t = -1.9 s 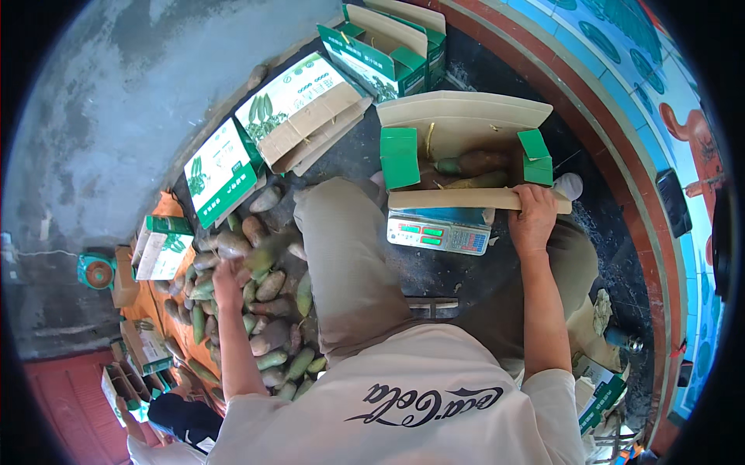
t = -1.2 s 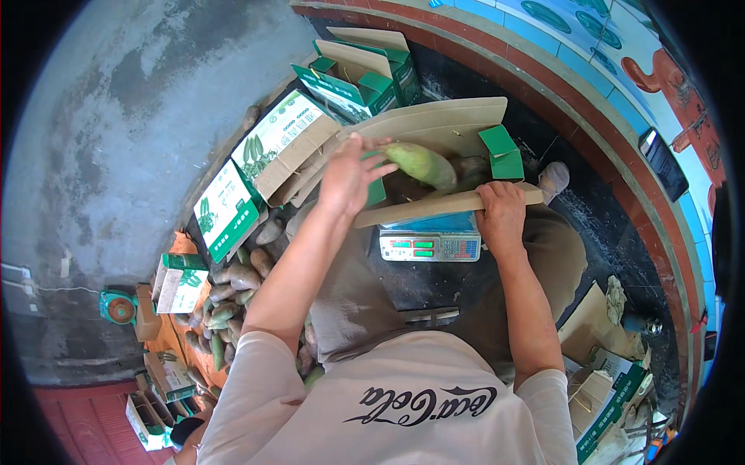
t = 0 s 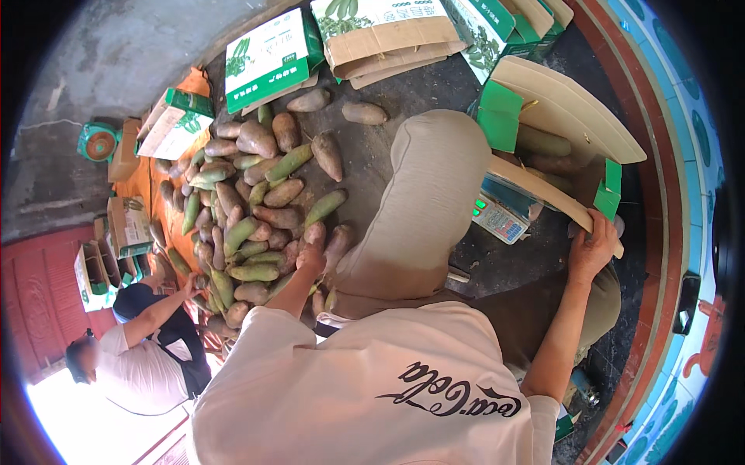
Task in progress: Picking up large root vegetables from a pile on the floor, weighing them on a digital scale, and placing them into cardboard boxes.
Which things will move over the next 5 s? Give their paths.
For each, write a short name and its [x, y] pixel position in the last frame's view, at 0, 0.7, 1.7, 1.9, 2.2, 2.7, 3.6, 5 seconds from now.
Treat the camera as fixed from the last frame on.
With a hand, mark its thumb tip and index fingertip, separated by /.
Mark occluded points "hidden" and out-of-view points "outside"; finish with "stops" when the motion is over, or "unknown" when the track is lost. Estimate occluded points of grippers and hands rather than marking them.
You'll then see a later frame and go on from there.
green cardboard box with raised flaps: [549, 151] [554, 152] [562, 161] [552, 151] [563, 159] [566, 161] [555, 152] [567, 156]
long green radish: [241, 235] [241, 235] [241, 235] [241, 235] [241, 235] [241, 235] hidden [496, 79]
left hand: [326, 253]/[320, 242] [324, 229]/[316, 223] [311, 264]/[303, 241] [310, 269]/[293, 244] [309, 263]/[295, 239] [313, 233]/[301, 226] [255, 238]/[251, 214] [443, 35]/[433, 34]
right hand: [588, 226]/[593, 211] [590, 226]/[595, 214] [589, 230]/[593, 215] [586, 227]/[591, 212] [585, 231]/[593, 217] [590, 236]/[596, 221] [593, 228]/[598, 213] [573, 223]/[584, 212]

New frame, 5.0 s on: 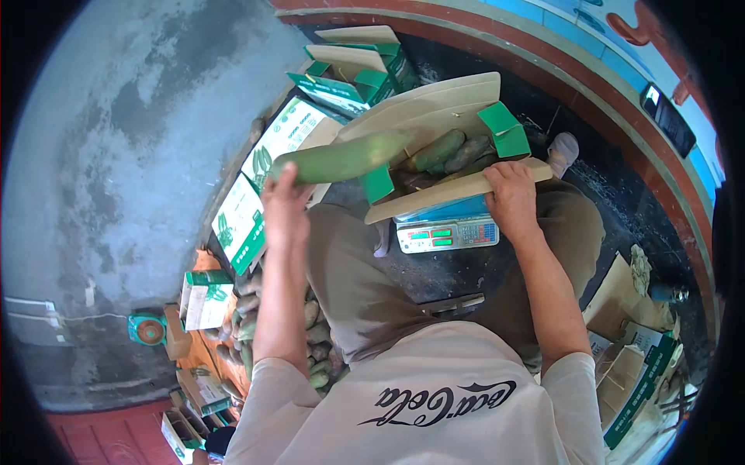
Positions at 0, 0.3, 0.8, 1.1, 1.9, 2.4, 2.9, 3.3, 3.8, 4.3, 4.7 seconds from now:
green cardboard box with raised flaps: [442, 151] [442, 150] [438, 152] [435, 156] [424, 153] [419, 160] [418, 166] [419, 164] [421, 163] [420, 159] [429, 153]
long green radish: [338, 159] [433, 167] stops
thick green radish: [298, 375] [298, 375] [298, 375] [298, 375] [298, 375] [298, 375] [298, 375] [298, 375] [300, 382] [297, 365] [243, 261]
left hand: [281, 170]/[285, 167] [338, 161]/[330, 148] [279, 248]/[277, 241] [312, 280]/[313, 278] [347, 329]/[343, 329] [357, 338]/[354, 334] [372, 361]/[369, 358] [351, 364]/[347, 360] [336, 379]/[334, 373] [319, 360]/[306, 355] [237, 276]/[227, 277]
right hand: [496, 191]/[493, 175] [493, 193]/[490, 176] [495, 186]/[491, 170] [498, 178]/[499, 158] [511, 168]/[511, 145] [514, 164]/[513, 144] [516, 159]/[515, 140] [517, 157]/[518, 139] [521, 156]/[523, 139] [520, 158]/[518, 142] [516, 169]/[514, 160]

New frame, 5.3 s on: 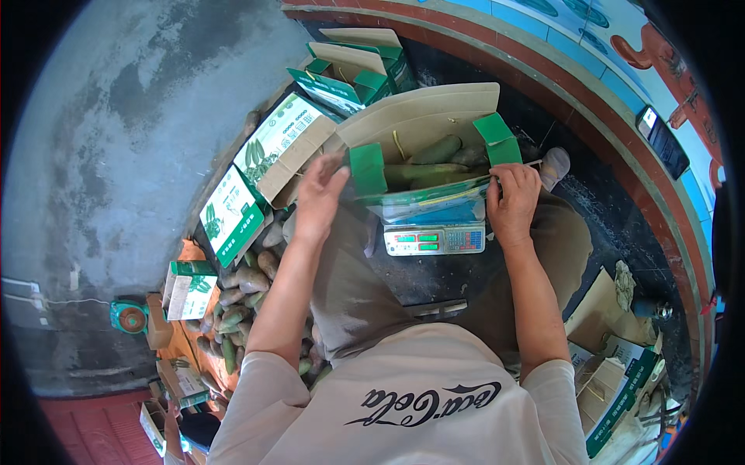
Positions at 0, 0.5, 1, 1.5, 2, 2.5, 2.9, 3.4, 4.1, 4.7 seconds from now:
green cardboard box with raised flaps: [433, 153] [429, 157] [425, 164] [420, 156] [432, 148] [440, 155] [540, 195] [608, 301] stops
left hand: [344, 171]/[337, 154] [252, 232]/[252, 223] [251, 245]/[251, 237] [326, 215]/[320, 200] [375, 199]/[370, 188] [374, 190]/[366, 188] [469, 175]/[468, 166] [571, 287]/[572, 283] [295, 193]/[286, 179] [298, 236]/[285, 228]
right hand: [498, 182]/[497, 173] [501, 179]/[502, 165] [507, 175]/[508, 159] [519, 119]/[520, 109] [444, 101]/[442, 84] [452, 124]/[452, 123] [584, 192]/[586, 193] [640, 297]/[642, 295] [614, 207]/[617, 195] [474, 145]/[468, 133]

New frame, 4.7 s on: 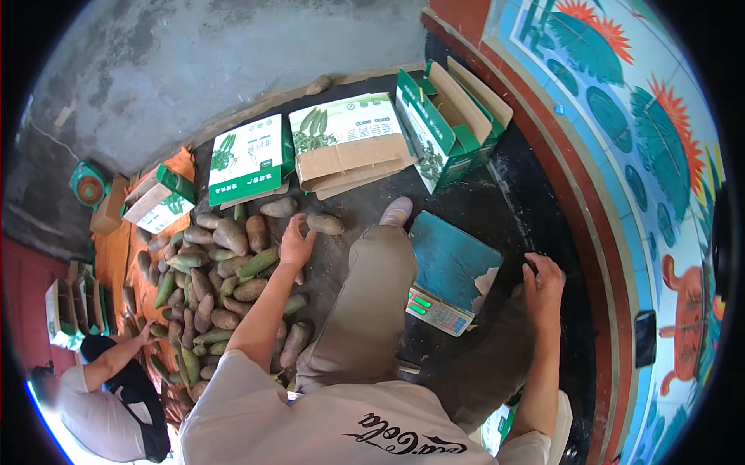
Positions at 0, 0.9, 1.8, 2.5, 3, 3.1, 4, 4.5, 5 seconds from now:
cardboard box with folded-down brown flaps: [349, 139] [354, 133] [381, 163] [484, 263] [477, 265] [476, 266] [474, 265] [476, 267] [509, 273]
left hand: [313, 231]/[304, 216] [309, 186]/[311, 172] [297, 109]/[303, 106] [426, 210]/[426, 207] [411, 214]/[412, 198] [405, 218]/[397, 193] [417, 233]/[403, 205] [416, 231]/[405, 198] [377, 188]/[359, 155]
right hand: [530, 269]/[532, 257] [517, 276]/[517, 265] [517, 274]/[522, 262] [550, 288]/[557, 285] [533, 292]/[536, 300] [532, 292]/[536, 300] [523, 291]/[530, 298] [526, 291]/[534, 296] [565, 299]/[563, 283]

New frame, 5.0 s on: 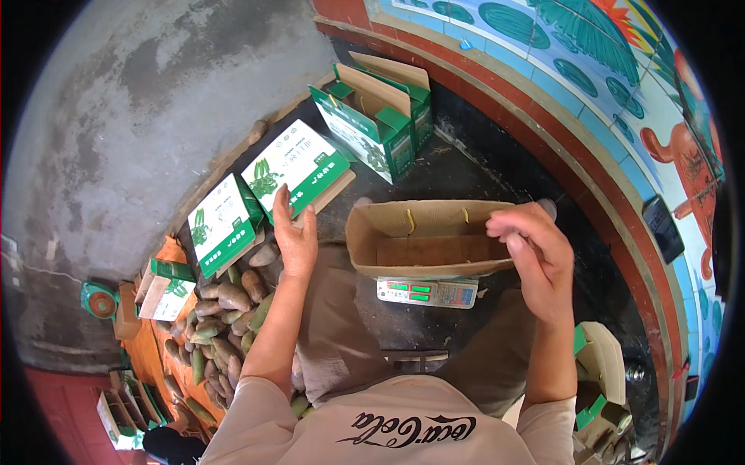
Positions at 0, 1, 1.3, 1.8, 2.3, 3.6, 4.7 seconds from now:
plump purplish muddy radish: hidden hidden hidden [292, 360] [301, 371] [304, 374] [301, 335]
right hand: [515, 239]/[504, 222] [334, 423]/[312, 408] [285, 422]/[261, 411] [474, 266]/[475, 256] [477, 274]/[474, 261] [478, 267]/[476, 256] [480, 266]/[477, 252]

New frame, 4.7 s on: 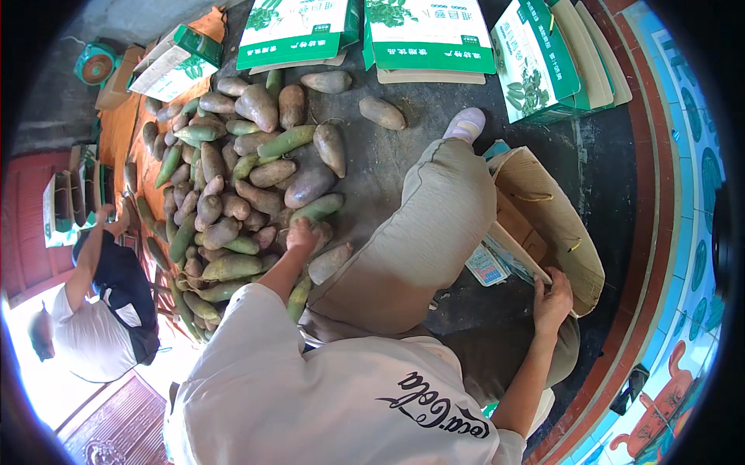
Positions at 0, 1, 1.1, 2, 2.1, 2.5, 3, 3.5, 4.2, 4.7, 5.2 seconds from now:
curved green radish: [318, 209] [327, 215] [326, 214] [358, 102] [423, 98] [539, 226] hidden hidden hidden hidden hidden
left hand: [320, 231]/[303, 219] [318, 237]/[303, 214] [318, 237]/[303, 213] [343, 132]/[318, 114] [399, 126]/[374, 100] [540, 231]/[527, 201] [518, 168]/[528, 146] [320, 200]/[317, 188] [293, 295]/[296, 278] [271, 268]/[273, 259] [259, 271]/[259, 262]
right hand: [542, 281]/[552, 270] [542, 282]/[553, 272] [542, 282]/[553, 271] [530, 274]/[540, 272] [529, 271]/[539, 270] [527, 269]/[540, 265] [528, 261]/[537, 252] [528, 265]/[538, 258] [542, 271]/[549, 263] stops

